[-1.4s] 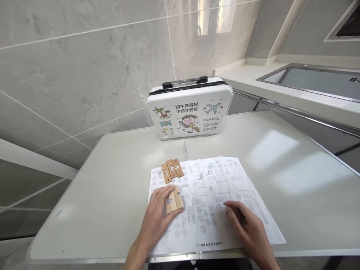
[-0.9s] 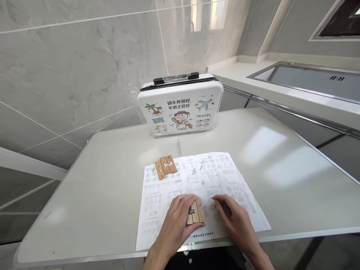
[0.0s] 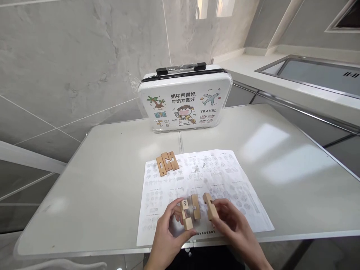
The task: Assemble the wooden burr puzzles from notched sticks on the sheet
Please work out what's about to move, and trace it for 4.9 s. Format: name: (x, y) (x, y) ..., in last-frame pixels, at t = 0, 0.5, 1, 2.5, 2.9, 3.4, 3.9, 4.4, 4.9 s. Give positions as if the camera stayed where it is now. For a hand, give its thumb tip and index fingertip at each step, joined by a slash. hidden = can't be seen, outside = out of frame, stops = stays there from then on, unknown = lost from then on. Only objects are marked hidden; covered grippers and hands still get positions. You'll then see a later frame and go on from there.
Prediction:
light wooden burr puzzle with square sticks: (195, 208) (194, 210) (193, 212) (188, 205) (185, 210) (185, 210) (186, 213) (187, 219) (187, 220)
left hand: (195, 227)/(183, 199) (195, 228)/(182, 200) (195, 228)/(183, 199) (177, 209)/(180, 197) (178, 213)/(178, 197) (182, 218)/(184, 207) (188, 226)/(184, 205) (197, 241)/(188, 206) (196, 239)/(188, 206)
right hand: (211, 213)/(210, 209) (211, 215)/(205, 208) (213, 221)/(207, 217) (198, 221)/(196, 209) (187, 220)/(191, 211) (187, 217)/(191, 214) (192, 213)/(191, 213) (192, 212)/(193, 221) (193, 212)/(192, 222)

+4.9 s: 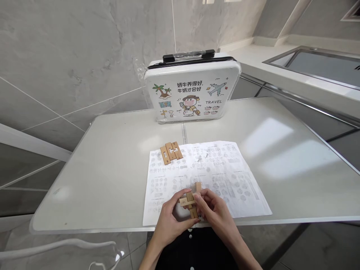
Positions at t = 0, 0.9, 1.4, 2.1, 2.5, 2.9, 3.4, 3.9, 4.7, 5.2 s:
light wooden burr puzzle with square sticks: (190, 202) (185, 195) (185, 195) (187, 197) (190, 201) (190, 204) (188, 205) (190, 208) (237, 149) (237, 149)
left hand: (198, 219)/(190, 191) (193, 209)/(182, 184) (194, 209)/(183, 185) (196, 211)/(184, 186) (199, 215)/(188, 191) (201, 218)/(193, 194) (197, 223)/(189, 192) (197, 227)/(189, 190) (194, 212)/(192, 199) (192, 210)/(192, 200)
right hand: (196, 194)/(195, 204) (204, 192)/(204, 190) (197, 186)/(198, 179) (199, 198)/(200, 196) (197, 206)/(197, 202) (196, 210)/(196, 206) (197, 209)/(193, 197) (199, 207)/(200, 220) (243, 148)/(244, 156) (245, 150)/(245, 159)

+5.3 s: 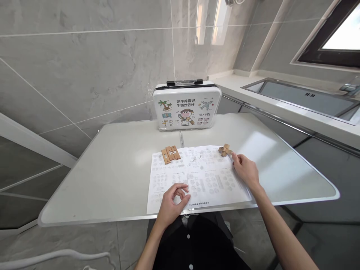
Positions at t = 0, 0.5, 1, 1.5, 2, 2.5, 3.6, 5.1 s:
brown wooden burr puzzle with flat slats: (170, 154) (170, 154) (173, 152) (173, 152) (187, 171) (191, 180) (185, 194) (192, 191)
left hand: (189, 194)/(189, 188) (186, 181)/(185, 177) (180, 158)/(172, 142) (180, 159)/(175, 143) (195, 182)/(192, 159) (196, 198)/(190, 165) (165, 184)/(185, 180) (180, 187)/(195, 184)
right hand: (233, 154)/(233, 162) (228, 176)/(226, 181) (226, 174)/(224, 181) (225, 174)/(224, 182) (225, 175)/(224, 182) (215, 180)/(213, 182) (195, 222)/(187, 206) (197, 189)/(192, 198)

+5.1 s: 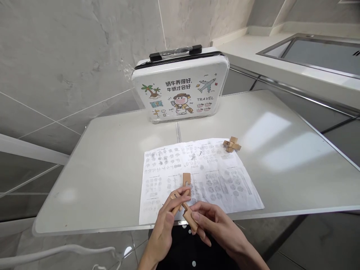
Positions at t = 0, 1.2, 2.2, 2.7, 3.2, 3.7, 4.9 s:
brown wooden burr puzzle with flat slats: (186, 210) (192, 205) (208, 190) (198, 198) (197, 209) (190, 205) (232, 162)
left hand: (169, 211)/(190, 200) (187, 219)/(191, 206) (191, 189)/(190, 194) (184, 199)/(187, 195) (185, 203)/(186, 196) (181, 196)/(184, 201) (160, 193)/(161, 192)
right hand: (191, 211)/(186, 218) (198, 206)/(195, 215) (213, 194)/(208, 196) (210, 194)/(204, 199) (202, 210)/(198, 217) (195, 215)/(188, 216) (231, 167)/(232, 170)

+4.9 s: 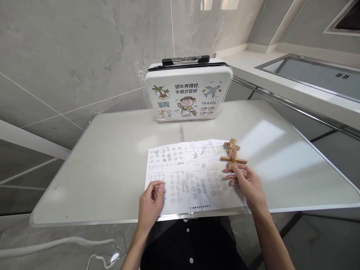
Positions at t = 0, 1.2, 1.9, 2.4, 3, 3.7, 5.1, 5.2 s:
light wooden burr puzzle with square sticks: (232, 146) (232, 146) (232, 146) (232, 146) (232, 146) (232, 146) (194, 179) (190, 182)
left hand: (164, 186)/(164, 186) (164, 188)/(165, 188) (163, 189)/(164, 187) (163, 189)/(164, 188) (164, 189)/(165, 188) (163, 189)/(165, 189) (188, 197)/(182, 175) (192, 195)/(187, 171)
right hand: (231, 164)/(232, 169) (230, 178)/(229, 184) (228, 181)/(227, 185) (228, 181)/(227, 186) (227, 181)/(227, 185) (231, 182)/(229, 185) (201, 184)/(198, 183) (196, 185)/(192, 185)

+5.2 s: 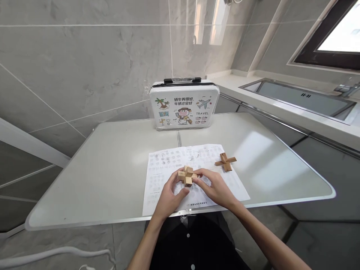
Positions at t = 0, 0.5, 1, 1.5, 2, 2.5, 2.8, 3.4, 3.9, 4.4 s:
light wooden burr puzzle with square sticks: (188, 176) (183, 173) (180, 171) (180, 169) (181, 167) (180, 167) (180, 170) (180, 171) (181, 170) (155, 155)
left hand: (190, 186)/(185, 168) (188, 180)/(182, 165) (186, 177)/(177, 164) (187, 178)/(179, 167) (178, 169)/(177, 168) (174, 169)/(172, 170) (172, 174)/(169, 176) (180, 181)/(176, 176) (188, 176)/(183, 160) (163, 158)/(155, 148)
right hand: (193, 177)/(190, 179) (186, 178)/(186, 174) (185, 173)/(183, 169) (186, 170)/(184, 166) (187, 169)/(184, 165) (185, 172)/(183, 170) (190, 170)/(193, 171) (191, 172)/(195, 173) (188, 169)/(190, 174) (189, 167)/(191, 174)

